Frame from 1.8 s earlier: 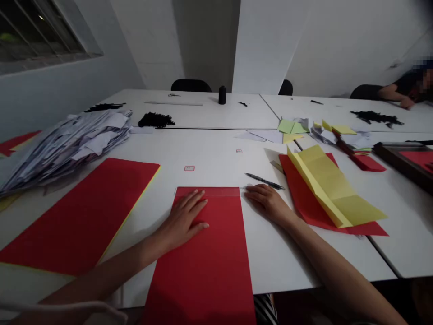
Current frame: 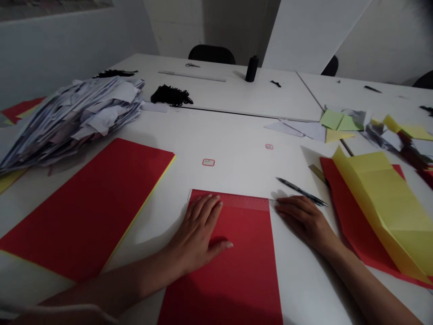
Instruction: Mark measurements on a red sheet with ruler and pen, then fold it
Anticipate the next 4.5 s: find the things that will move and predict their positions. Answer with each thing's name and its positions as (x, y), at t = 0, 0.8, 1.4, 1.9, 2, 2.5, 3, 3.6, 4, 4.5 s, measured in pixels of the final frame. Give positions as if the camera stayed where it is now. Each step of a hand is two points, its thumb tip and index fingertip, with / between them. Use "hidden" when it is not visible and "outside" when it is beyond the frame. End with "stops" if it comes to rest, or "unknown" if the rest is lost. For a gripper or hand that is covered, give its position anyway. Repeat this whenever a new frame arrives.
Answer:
black pen: (302, 192) (302, 192) (299, 188) (300, 178) (293, 174) (235, 156) (243, 172) stops
left hand: (231, 245)/(225, 204) (229, 236)/(226, 199) (230, 238)/(226, 201) (230, 243)/(224, 206) (229, 242)/(223, 207) (230, 241)/(223, 205) stops
right hand: (284, 214)/(276, 208) (284, 210)/(276, 204) (297, 199)/(290, 192) (295, 181)/(286, 167) (299, 171)/(292, 153) (222, 167)/(224, 172) (222, 180)/(228, 182) stops

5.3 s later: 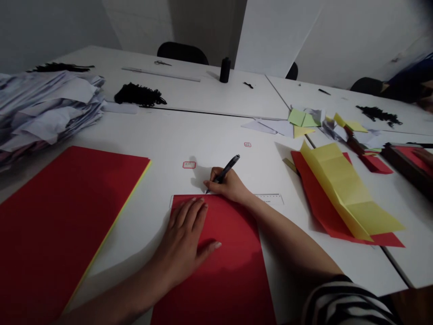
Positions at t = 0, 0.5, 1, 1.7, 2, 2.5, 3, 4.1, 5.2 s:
black pen: (223, 173) (222, 174) (223, 174) (224, 175) (223, 174) (223, 175) (223, 175) (240, 182) (269, 214)
clear plastic ruler: (232, 200) (232, 200) (232, 200) (232, 200) (232, 200) (232, 200) (232, 200) (232, 200) (262, 202)
left hand: (218, 242)/(210, 205) (218, 241)/(209, 206) (218, 241)/(211, 206) (219, 244)/(209, 208) (219, 244)/(210, 208) (218, 244)/(209, 208) (218, 244)/(210, 207) (219, 245)/(210, 208) (214, 238)/(219, 212)
right hand: (205, 184)/(213, 187) (205, 185)/(213, 187) (205, 185)/(214, 187) (205, 185)/(214, 188) (205, 186)/(214, 189) (205, 186)/(214, 189) (205, 186)/(214, 189) (212, 183)/(210, 179) (258, 206)/(245, 203)

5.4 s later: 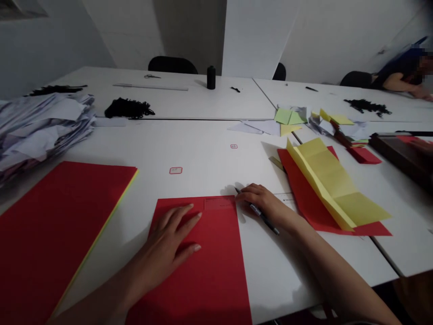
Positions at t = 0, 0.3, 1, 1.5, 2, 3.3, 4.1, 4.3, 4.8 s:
black pen: (257, 211) (259, 208) (259, 205) (259, 203) (259, 203) (261, 213) (265, 216) (261, 212) (270, 192)
left hand: (195, 242)/(200, 215) (220, 233)/(219, 210) (222, 230)/(221, 208) (222, 230)/(223, 207) (222, 230)/(222, 206) (225, 242)/(222, 215) (227, 246)/(222, 220) (226, 242)/(222, 216) (220, 230)/(220, 208)
right hand: (247, 204)/(232, 202) (249, 203)/(235, 201) (247, 202)/(235, 195) (246, 201)/(238, 194) (246, 200)/(237, 194) (246, 207)/(238, 202) (246, 208)/(241, 201) (246, 208)/(239, 203) (254, 182)/(251, 177)

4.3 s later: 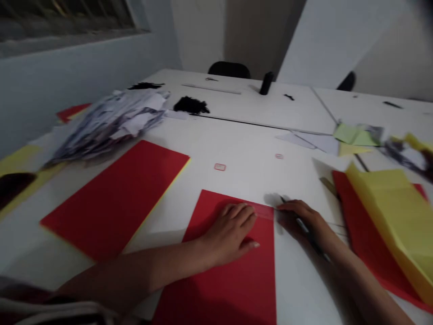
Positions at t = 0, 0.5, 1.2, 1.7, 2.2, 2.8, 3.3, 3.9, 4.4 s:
black pen: (305, 229) (321, 212) (306, 219) (300, 216) stops
left hand: (260, 245)/(259, 218) (254, 232)/(258, 211) (254, 233)/(259, 211) (256, 233)/(259, 211) (257, 234)/(259, 210) (257, 233)/(259, 210) (258, 236)/(263, 207) unknown
right hand: (287, 219)/(279, 211) (303, 195)/(298, 189) (294, 207)/(281, 198) (285, 208)/(280, 198) stops

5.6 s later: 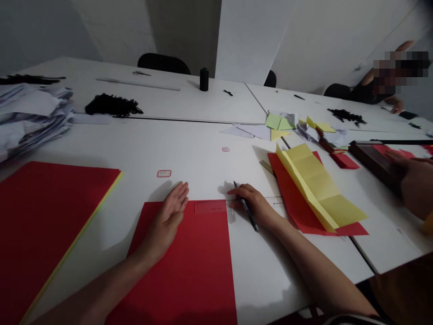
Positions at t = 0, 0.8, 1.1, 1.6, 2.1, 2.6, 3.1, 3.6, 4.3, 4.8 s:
left hand: (184, 207)/(184, 184) (184, 207)/(183, 183) (191, 217)/(193, 236) (192, 217)/(193, 235) (194, 228)/(192, 249) (191, 232)/(190, 252) (194, 230)/(192, 249) (195, 230)/(192, 251) (195, 231)/(193, 252) (198, 230)/(212, 224)

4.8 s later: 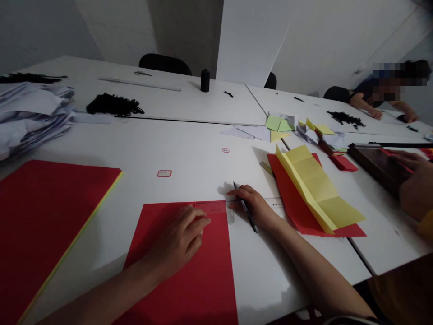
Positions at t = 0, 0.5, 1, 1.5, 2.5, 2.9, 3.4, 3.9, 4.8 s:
black pen: (245, 208) (245, 207) (245, 207) (246, 209) (246, 205) (246, 206) (246, 206) (246, 206) (252, 202)
left hand: (198, 230)/(211, 224) (205, 232)/(214, 218) (205, 231)/(212, 215) (206, 232)/(213, 218) (206, 231)/(214, 212) stops
right hand: (233, 205)/(228, 196) (234, 205)/(227, 196) (234, 205)/(228, 196) (235, 207)/(228, 198) (234, 204)/(228, 195) (233, 204)/(229, 195) (233, 205)/(228, 195) (234, 205)/(228, 195) (238, 196)/(232, 191)

